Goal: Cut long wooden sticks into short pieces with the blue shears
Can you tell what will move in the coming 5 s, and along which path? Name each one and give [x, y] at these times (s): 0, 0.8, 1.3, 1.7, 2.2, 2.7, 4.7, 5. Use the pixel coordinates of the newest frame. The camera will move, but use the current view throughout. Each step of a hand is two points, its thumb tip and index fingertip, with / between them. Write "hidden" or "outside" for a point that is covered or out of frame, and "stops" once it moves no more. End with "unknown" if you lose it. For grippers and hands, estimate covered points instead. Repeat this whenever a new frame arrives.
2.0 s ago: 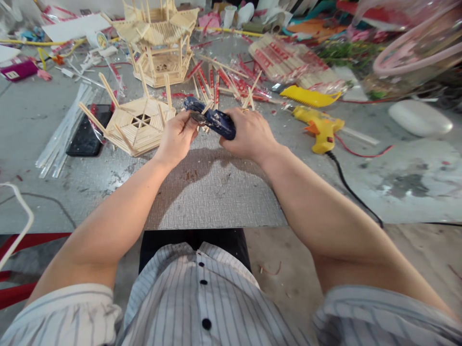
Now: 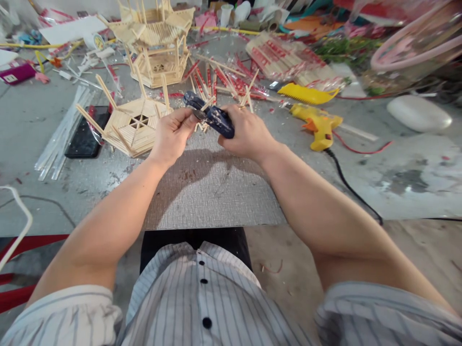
blue shears: [214, 116] [213, 117] [214, 116] [214, 117] [214, 117] [215, 117] [230, 149] [225, 145]
left hand: [201, 114]/[191, 133] [199, 112]/[197, 127] [204, 116]/[194, 129] [202, 114]/[194, 131] [200, 114]/[192, 133] [200, 114]/[193, 133] [193, 141]/[194, 146] [193, 139]/[193, 144]
right hand: [221, 138]/[215, 116] [221, 136]/[219, 127] [221, 137]/[218, 119] [221, 138]/[214, 114] [221, 138]/[215, 115] [221, 136]/[217, 117] [206, 151]/[223, 159] [206, 151]/[224, 159]

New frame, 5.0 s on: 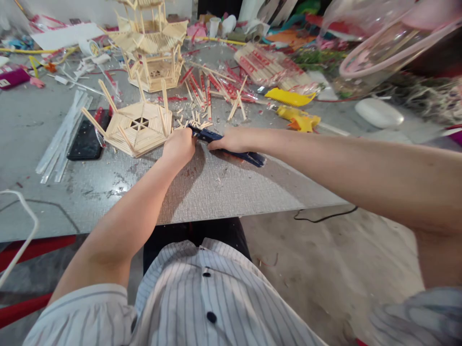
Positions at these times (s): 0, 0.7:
blue shears: [224, 143] [229, 133]
left hand: [193, 139]/[193, 144] [188, 127]/[189, 127]
right hand: [206, 149]/[223, 156] [226, 129]/[222, 151]

